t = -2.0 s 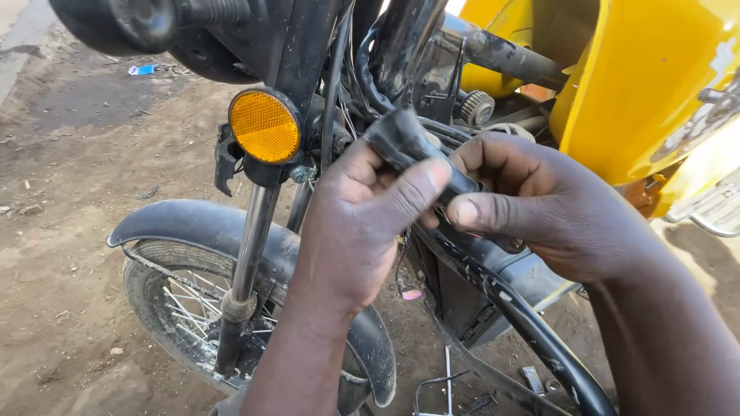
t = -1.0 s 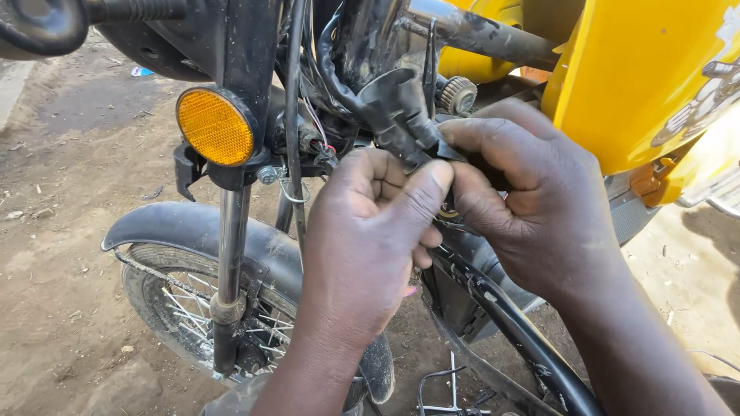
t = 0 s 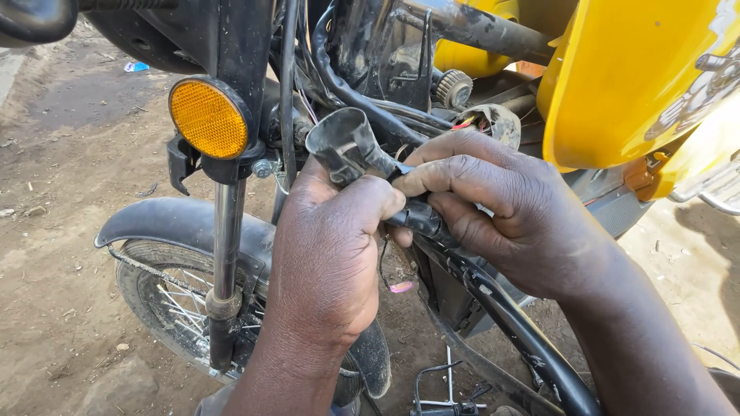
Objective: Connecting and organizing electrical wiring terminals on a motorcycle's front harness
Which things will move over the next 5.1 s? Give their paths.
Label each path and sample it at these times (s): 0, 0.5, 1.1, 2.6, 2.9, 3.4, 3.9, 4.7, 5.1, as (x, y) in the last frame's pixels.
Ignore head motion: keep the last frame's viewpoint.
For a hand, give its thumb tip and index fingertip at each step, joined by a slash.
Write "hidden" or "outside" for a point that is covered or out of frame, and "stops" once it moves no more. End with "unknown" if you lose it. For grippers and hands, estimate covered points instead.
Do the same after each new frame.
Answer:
black spiral cable wrap: (382, 179) (413, 154) (381, 167) (341, 141) (324, 173) (318, 140) (443, 136) (420, 141) (415, 135)
left hand: (395, 197)/(384, 171) (449, 184)/(412, 198) (424, 210)/(427, 183) (457, 191)/(450, 182) (444, 188)/(427, 167) (433, 166)/(419, 162) (486, 240)/(493, 207) (447, 182)/(445, 169) (439, 178)/(390, 128)
right hand: (435, 193)/(400, 191) (447, 200)/(420, 119) (446, 203)/(395, 168) (449, 209)/(454, 160) (451, 210)/(467, 158) (453, 238)/(445, 220) (480, 195)/(483, 189) (489, 188)/(481, 149) (484, 163)/(458, 162)

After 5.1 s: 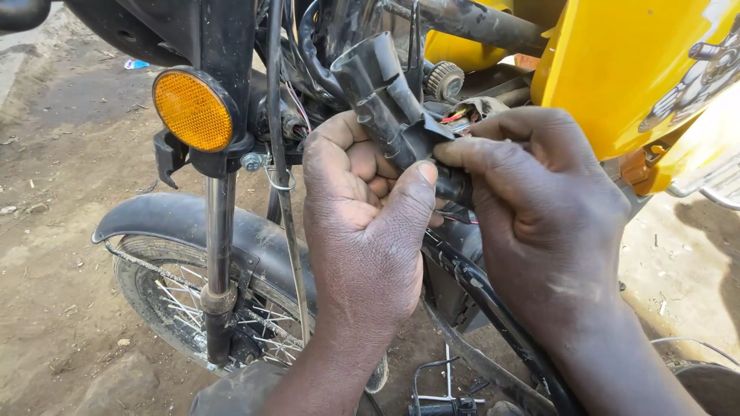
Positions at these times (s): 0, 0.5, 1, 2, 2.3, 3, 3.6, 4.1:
black spiral cable wrap: (402, 125) (416, 128) (476, 175) (415, 217) (383, 216) (416, 193) (515, 199) (433, 133)
left hand: (426, 168)/(378, 118) (438, 181)/(394, 139) (438, 164)/(453, 156) (365, 245)/(376, 218) (363, 248)/(361, 213) (396, 230)/(389, 177) (497, 221)/(490, 200) (417, 158)/(393, 150)
right hand: (472, 153)/(446, 152) (443, 201)/(451, 168) (507, 199)/(480, 167) (444, 237)/(469, 229) (436, 234)/(452, 220) (468, 228)/(423, 184) (571, 190)/(540, 181) (462, 140)/(484, 102)

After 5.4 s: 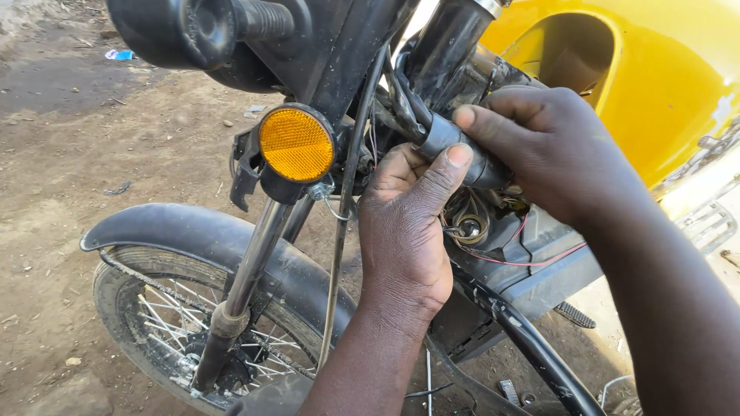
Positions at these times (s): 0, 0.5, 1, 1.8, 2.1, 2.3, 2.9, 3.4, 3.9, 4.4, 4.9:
black spiral cable wrap: (465, 156) (475, 162) (461, 153) (467, 139) (468, 136) (462, 138) (448, 136) (449, 138) (429, 119) (444, 126) (429, 123)
black sleeved wiring harness: (451, 148) (456, 152) (447, 147) (454, 142) (457, 138) (452, 142) (440, 138) (438, 141) (410, 124) (430, 129) (414, 122)
left hand: (459, 151)/(454, 149) (453, 144)/(448, 155) (454, 157)/(446, 142) (448, 163)/(450, 153) (455, 161)/(453, 151) (458, 164)/(451, 151) (463, 166)/(457, 166) (463, 164)/(430, 159) (429, 148)/(435, 142) (423, 142)/(436, 138) (409, 146)/(426, 137)
right hand: (455, 115)/(511, 155) (475, 191)/(486, 147) (529, 190)/(485, 147) (522, 137)/(537, 130) (527, 155)/(525, 121) (543, 165)/(518, 124) (511, 143)/(498, 129) (497, 184)/(487, 130) (433, 148)/(433, 94) (454, 165)/(456, 122) (443, 144)/(438, 100)

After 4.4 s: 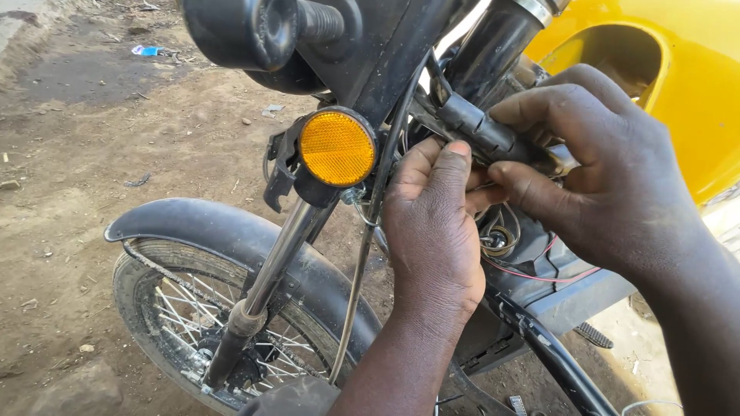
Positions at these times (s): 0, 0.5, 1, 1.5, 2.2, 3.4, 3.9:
black spiral cable wrap: (483, 132) (469, 127) (494, 138) (488, 145) (473, 146) (479, 153) (468, 158)
black sleeved wiring harness: (468, 134) (454, 126) (487, 146) (482, 152) (471, 155) (477, 162) (465, 163)
left hand: (459, 146)/(473, 143) (445, 150)/(463, 142) (484, 156)/(472, 131) (516, 190)/(502, 156) (525, 190)/(521, 148) (519, 194)/(514, 159) (511, 194)/(506, 162)
right hand: (491, 171)/(497, 127) (485, 149)/(481, 104) (536, 210)/(547, 131) (572, 170)/(559, 144) (565, 187)/(564, 132) (556, 198)/(541, 158) (563, 181)/(534, 163)

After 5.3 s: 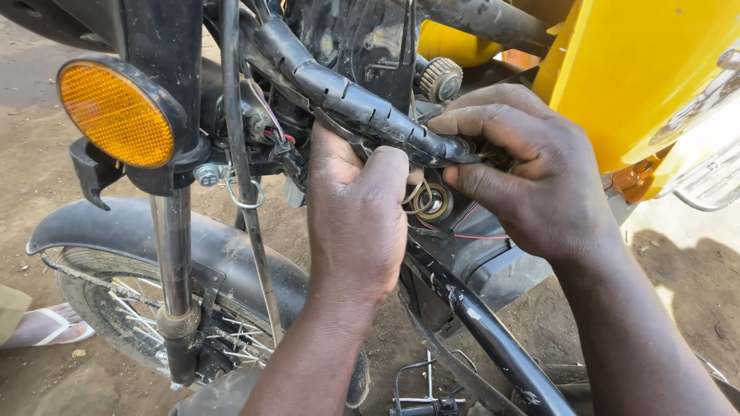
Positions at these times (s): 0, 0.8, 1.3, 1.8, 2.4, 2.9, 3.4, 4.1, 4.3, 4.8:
black spiral cable wrap: (361, 110) (368, 103) (359, 108) (362, 108) (342, 118) (337, 109) (323, 101) (312, 56) (309, 46) (361, 101)
black sleeved wiring harness: (356, 120) (362, 116) (356, 119) (359, 118) (342, 124) (335, 114) (319, 106) (306, 52) (303, 40) (358, 110)
left hand: (396, 157)/(386, 115) (429, 177)/(428, 173) (434, 155)/(428, 145) (428, 136)/(427, 132) (411, 141)/(407, 143) (390, 120)/(389, 122) (373, 111)/(380, 141) (421, 150)/(424, 134) (414, 140)/(407, 102) (401, 157)/(387, 123)
right hand: (437, 171)/(432, 132) (449, 168)/(435, 133) (461, 174)/(456, 139) (469, 174)/(466, 144) (451, 204)/(485, 191) (432, 174)/(429, 139) (399, 148)/(391, 117) (274, 90)/(311, 70) (258, 87)/(330, 51) (381, 65)/(370, 33)

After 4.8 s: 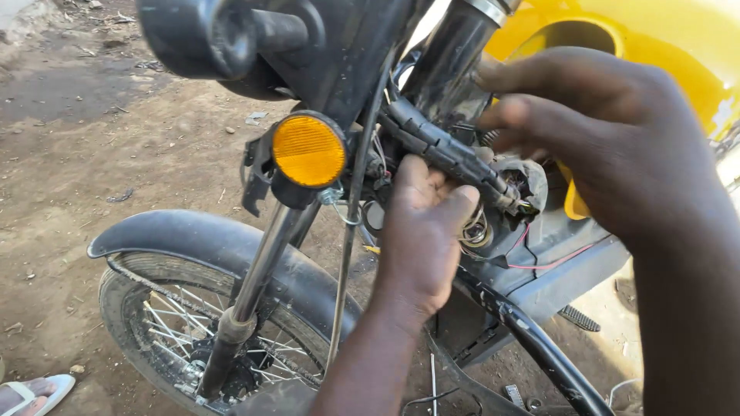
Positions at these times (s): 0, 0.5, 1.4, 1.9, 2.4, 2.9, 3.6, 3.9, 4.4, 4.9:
black spiral cable wrap: (445, 150) (444, 153) (444, 152) (450, 153) (448, 149) (459, 114) (464, 97) (475, 78) (472, 64) (456, 73)
black sleeved wiring harness: (442, 156) (442, 157) (436, 158) (447, 158) (438, 154) (457, 119) (458, 103) (466, 85) (464, 77) (449, 87)
left hand: (474, 193)/(463, 167) (478, 187)/(469, 155) (501, 198)/(486, 165) (482, 189)/(461, 162) (459, 170)/(461, 176) (504, 182)/(489, 134) (500, 150)/(508, 125) (498, 166)/(505, 156) (488, 155)/(479, 102) (491, 160)/(486, 102)
right hand: (484, 131)/(472, 108) (540, 225)/(545, 168) (522, 215)/(536, 254) (550, 210)/(550, 178) (507, 237)/(515, 173) (509, 173)/(539, 113) (518, 116)/(503, 80) (522, 93)/(510, 68) (496, 67)/(507, 33) (502, 81)/(502, 68)

